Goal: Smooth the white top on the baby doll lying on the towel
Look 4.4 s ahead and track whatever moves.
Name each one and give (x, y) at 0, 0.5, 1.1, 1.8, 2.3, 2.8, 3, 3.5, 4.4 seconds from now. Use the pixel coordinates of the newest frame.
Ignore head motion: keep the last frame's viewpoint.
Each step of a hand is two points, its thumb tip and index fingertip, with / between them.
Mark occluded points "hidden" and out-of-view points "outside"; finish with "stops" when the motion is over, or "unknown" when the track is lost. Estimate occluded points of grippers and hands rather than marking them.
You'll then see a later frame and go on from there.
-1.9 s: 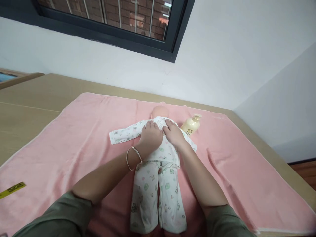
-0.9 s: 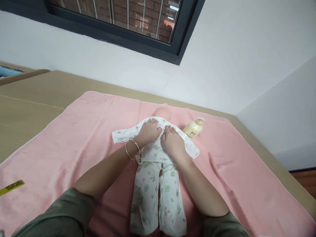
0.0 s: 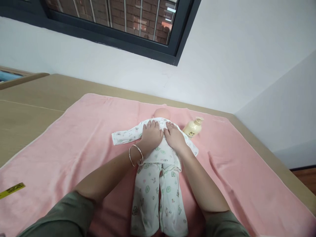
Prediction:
left hand: (160, 129)/(157, 122) (161, 130)/(158, 124) (159, 129)/(159, 130) (157, 127)/(158, 126) (159, 128)/(157, 124) (159, 131)/(157, 133) (157, 128)/(156, 128) (160, 130)/(159, 124) (159, 127)/(158, 120)
right hand: (165, 128)/(166, 122) (165, 130)/(166, 124) (164, 131)/(164, 124) (164, 133)/(163, 125) (164, 128)/(164, 122) (164, 129)/(165, 123) (163, 132)/(160, 129) (165, 130)/(165, 123) (162, 133)/(161, 123)

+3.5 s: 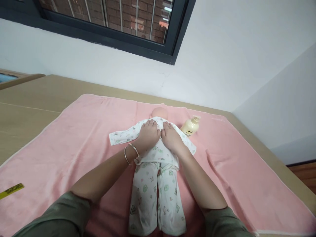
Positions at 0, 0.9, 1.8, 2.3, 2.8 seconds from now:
left hand: (157, 129)/(157, 124) (156, 127)/(156, 120) (153, 121)/(154, 116) (154, 121)/(156, 116) (169, 117)/(174, 118)
right hand: (162, 129)/(163, 122) (160, 132)/(158, 123) (158, 129)/(157, 120) (158, 130)/(157, 119) (192, 119)/(189, 108)

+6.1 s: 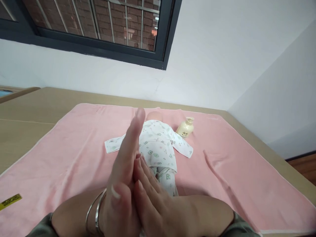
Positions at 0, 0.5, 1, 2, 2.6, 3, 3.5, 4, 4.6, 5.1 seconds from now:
baby doll in white patterned top: (157, 147) (157, 147) (157, 147) (154, 151) (153, 152) (154, 151) (155, 152) (153, 152) (152, 152) (155, 152)
right hand: (122, 226)/(141, 185) (154, 210)/(205, 135) unknown

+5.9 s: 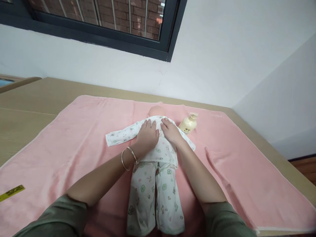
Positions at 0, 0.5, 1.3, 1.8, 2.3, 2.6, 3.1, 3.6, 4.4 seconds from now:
left hand: (157, 129)/(155, 121) (154, 125)/(153, 119) (154, 126)/(151, 121) (153, 125)/(152, 119) (154, 125)/(152, 119) (150, 123)/(153, 119) (150, 122)/(153, 120) (153, 122)/(151, 118) (144, 157)/(137, 155)
right hand: (162, 123)/(159, 120) (157, 128)/(156, 123) (158, 126)/(158, 121) (156, 129)/(159, 121) (158, 125)/(160, 118) (159, 124)/(161, 113) (154, 127)/(154, 120) (159, 127)/(156, 125) (169, 151)/(180, 148)

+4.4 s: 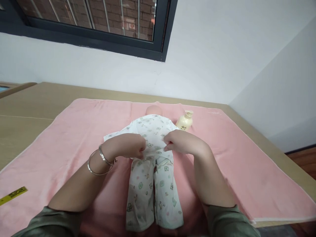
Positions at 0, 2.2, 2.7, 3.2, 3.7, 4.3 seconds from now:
right hand: (166, 149)/(175, 145) (186, 121)/(180, 122) (194, 115)/(189, 107) (188, 117)/(182, 109) (146, 133)/(153, 106) (166, 124)/(168, 102)

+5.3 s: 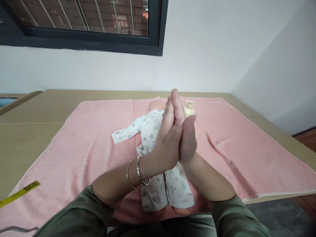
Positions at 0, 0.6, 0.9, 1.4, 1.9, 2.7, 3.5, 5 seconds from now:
baby doll in white patterned top: (156, 135) (156, 135) (158, 137) (158, 137) (158, 138) (157, 140) (161, 140) (160, 139)
left hand: (181, 115)/(176, 92) (136, 94)/(142, 84) (148, 109)/(151, 107) (149, 115)/(152, 111) (149, 115)/(152, 111) (154, 118)/(153, 114) (157, 123)/(157, 117) (155, 120)/(152, 117)
right hand: (188, 111)/(171, 88) (165, 124)/(153, 104) (155, 115)/(148, 111) (154, 121)/(159, 112) (155, 122)/(156, 113) (157, 123)/(159, 116) (160, 118)/(159, 114) (160, 117)/(159, 119)

